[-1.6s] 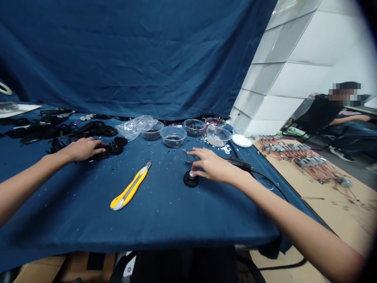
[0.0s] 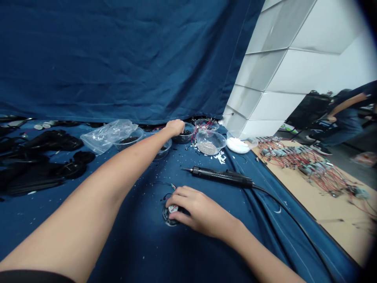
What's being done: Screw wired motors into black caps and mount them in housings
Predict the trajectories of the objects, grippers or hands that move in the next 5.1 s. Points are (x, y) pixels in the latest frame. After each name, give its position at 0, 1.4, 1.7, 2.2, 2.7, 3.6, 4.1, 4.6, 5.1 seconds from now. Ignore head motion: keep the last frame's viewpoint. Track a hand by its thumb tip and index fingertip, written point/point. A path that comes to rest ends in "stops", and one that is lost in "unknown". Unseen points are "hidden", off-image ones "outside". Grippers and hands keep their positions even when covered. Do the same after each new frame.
wired motor in round black cap: (172, 213) (177, 206) (176, 206) (178, 206) (177, 205) (171, 208) (172, 214) (176, 208) (176, 205)
left hand: (183, 133)/(182, 132) (163, 213)/(173, 206) (166, 214)/(167, 203) (167, 221)/(173, 221) (169, 221)/(173, 220) (171, 214)/(168, 207) (163, 211)/(160, 211) (170, 234)/(175, 230) (173, 226)/(172, 223)
right hand: (170, 218)/(167, 211) (173, 217)/(172, 207) (173, 217)/(170, 207) (178, 215)/(172, 208) (177, 215)/(170, 207) (194, 186)/(188, 186) (187, 221)/(183, 223) (184, 224)/(178, 211) (178, 214)/(174, 211)

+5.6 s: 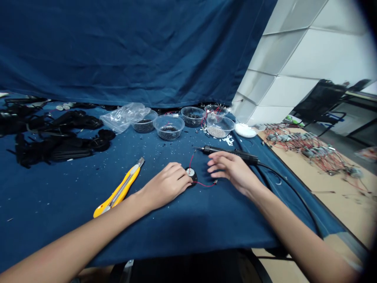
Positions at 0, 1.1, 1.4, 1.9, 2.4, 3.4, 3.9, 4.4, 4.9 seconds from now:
black corded electric screwdriver: (230, 154) (247, 133) (277, 118) (267, 125) (269, 125) (242, 142) (234, 146) (231, 147) (229, 148)
left hand: (191, 184)/(190, 182) (183, 187)/(191, 180) (186, 183)/(190, 171) (217, 119)/(214, 120) (231, 120)/(224, 127) (195, 152)/(196, 148) (199, 162)/(200, 163) stops
right hand: (213, 161)/(208, 158) (256, 129)/(248, 130) (289, 115)/(274, 115) (271, 109)/(264, 117) (275, 110)/(265, 119) (249, 127)/(244, 134) (241, 131)/(235, 139) (238, 132)/(233, 140) (235, 134)/(231, 142)

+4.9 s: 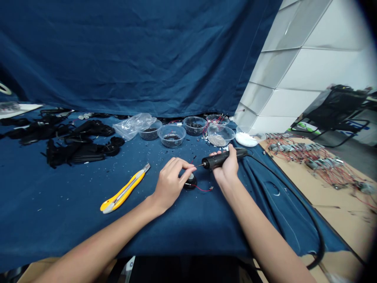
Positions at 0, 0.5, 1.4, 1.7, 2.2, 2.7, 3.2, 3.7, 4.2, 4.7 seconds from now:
black corded electric screwdriver: (223, 158) (223, 158) (230, 157) (238, 155) (239, 155) (240, 155) (241, 150) (232, 151) (229, 149) (197, 140)
left hand: (194, 170)/(192, 171) (191, 171)/(193, 168) (190, 182)/(188, 178) (191, 187)/(190, 183) (190, 186)/(190, 183) (189, 182)/(187, 181) (190, 182)/(189, 178) (189, 182)/(189, 178) (190, 182)/(188, 179) (190, 182)/(192, 172)
right hand: (230, 145)/(226, 152) (230, 146)/(227, 152) (234, 145)/(233, 150) (242, 143)/(240, 149) (243, 142)/(240, 148) (244, 142)/(241, 148) (239, 139)/(236, 145) (225, 142)/(229, 147) (216, 143)/(224, 145) (183, 152)/(197, 144)

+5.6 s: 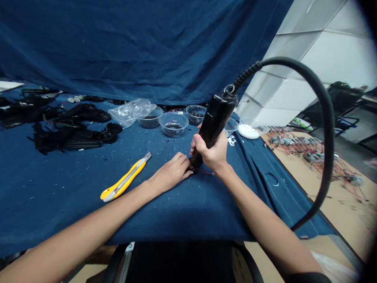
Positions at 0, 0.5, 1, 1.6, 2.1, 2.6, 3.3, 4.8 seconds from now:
black corded electric screwdriver: (212, 127) (262, 131) (218, 145) (214, 145) (217, 144) (275, 127) (242, 131) (225, 127)
left hand: (194, 173)/(191, 168) (192, 170)/(192, 170) (190, 170)/(192, 168) (190, 169)/(192, 168) (189, 169)/(191, 169) (196, 178)/(196, 152) (200, 179)/(201, 164) (201, 180)/(203, 159)
right hand: (193, 135)/(204, 127) (263, 119)/(257, 125) (209, 152)/(210, 150) (226, 143)/(220, 151) (225, 139)/(222, 146) (279, 126)/(268, 121) (241, 125)/(228, 130) (198, 144)/(207, 134)

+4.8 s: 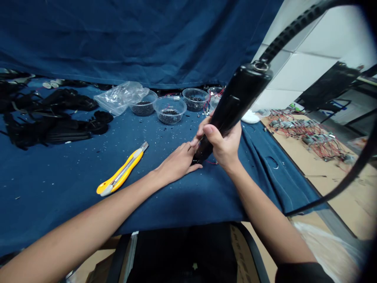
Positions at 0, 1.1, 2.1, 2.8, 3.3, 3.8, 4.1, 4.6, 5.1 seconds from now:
black corded electric screwdriver: (231, 108) hidden (225, 134) stops
oblong black plastic housing: hidden hidden hidden hidden hidden (38, 88) (151, 144) (168, 160) (173, 159)
left hand: (203, 168)/(204, 146) (192, 163)/(194, 160) (89, 120)/(83, 110) (78, 129)/(72, 129) (73, 121)/(76, 120) (72, 105)/(41, 87) (147, 146)/(151, 140) (170, 169)/(175, 158) (177, 171)/(184, 161)

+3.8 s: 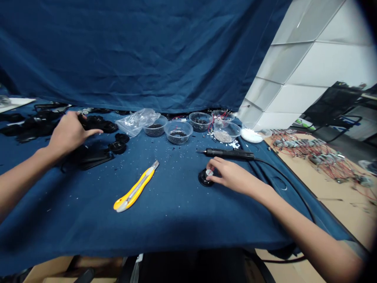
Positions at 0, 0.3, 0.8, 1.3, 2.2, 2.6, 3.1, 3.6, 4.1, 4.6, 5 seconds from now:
wired motor in round black cap: (207, 176) (201, 175) (200, 177) (199, 177) (196, 175) (195, 174) (195, 181) (196, 187) (193, 188) stops
black corded electric screwdriver: (230, 154) (230, 154) (230, 154) (230, 154) (230, 154) (230, 154) (232, 151) (271, 141) (277, 149) (274, 149) (269, 149)
oblong black plastic housing: (82, 120) (163, 164) (177, 179) (182, 178) (199, 181) (186, 201) (206, 193) (209, 188) stops
left hand: (104, 132)/(83, 118) (161, 166)/(164, 160) (179, 188)/(184, 177) (186, 189)/(192, 180) (202, 182)/(209, 180) (196, 180)/(193, 174) (206, 190)/(192, 173) (205, 203)/(201, 179) (168, 122)/(166, 124) (160, 129)/(156, 128) (163, 121)/(157, 123)
right hand: (208, 178)/(210, 172) (203, 176)/(201, 171) (201, 179)/(200, 173) (199, 180)/(198, 175) (197, 191)/(196, 177) (238, 154)/(234, 159) (241, 146)/(236, 151) (294, 135)/(273, 134) (296, 136)/(280, 139) (293, 136)/(276, 138) (289, 135)/(275, 139)

